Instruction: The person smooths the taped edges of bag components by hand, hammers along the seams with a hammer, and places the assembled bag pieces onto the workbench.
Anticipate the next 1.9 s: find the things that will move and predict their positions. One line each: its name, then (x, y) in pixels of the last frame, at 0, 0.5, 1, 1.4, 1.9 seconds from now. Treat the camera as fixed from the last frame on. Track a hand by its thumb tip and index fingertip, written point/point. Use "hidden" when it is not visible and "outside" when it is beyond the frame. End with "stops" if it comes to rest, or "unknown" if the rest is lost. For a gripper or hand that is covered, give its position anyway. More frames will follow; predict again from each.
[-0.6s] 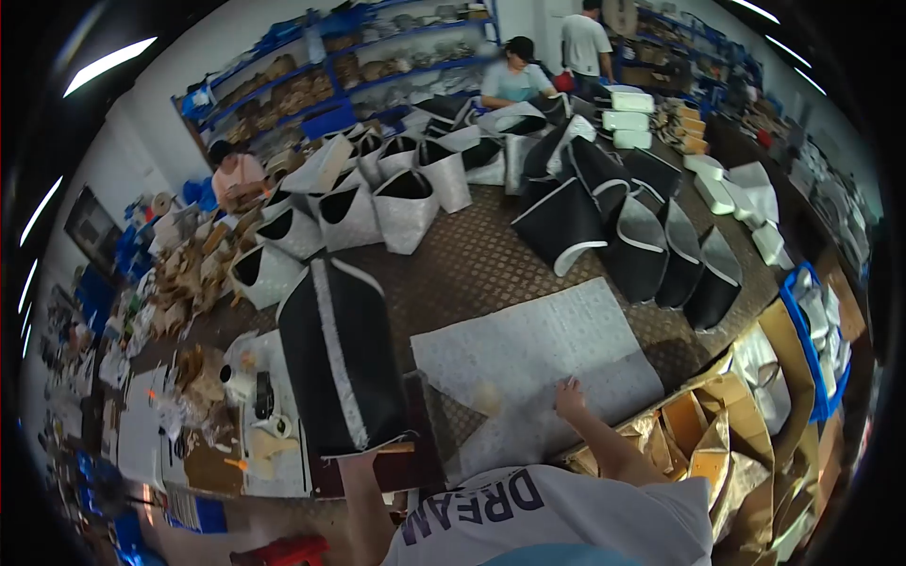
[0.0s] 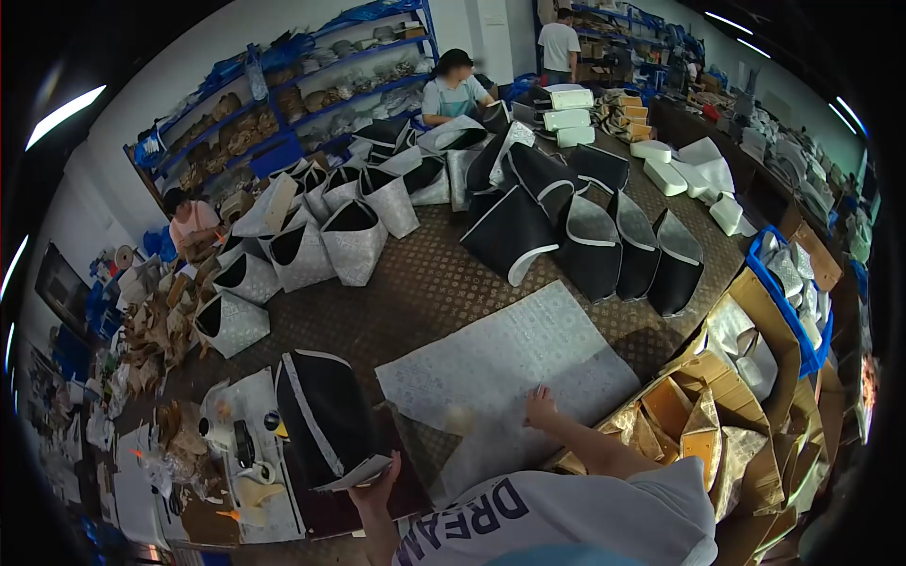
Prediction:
left hand: (347, 465)/(359, 456) (357, 473)/(380, 461) (343, 468)/(361, 454) stops

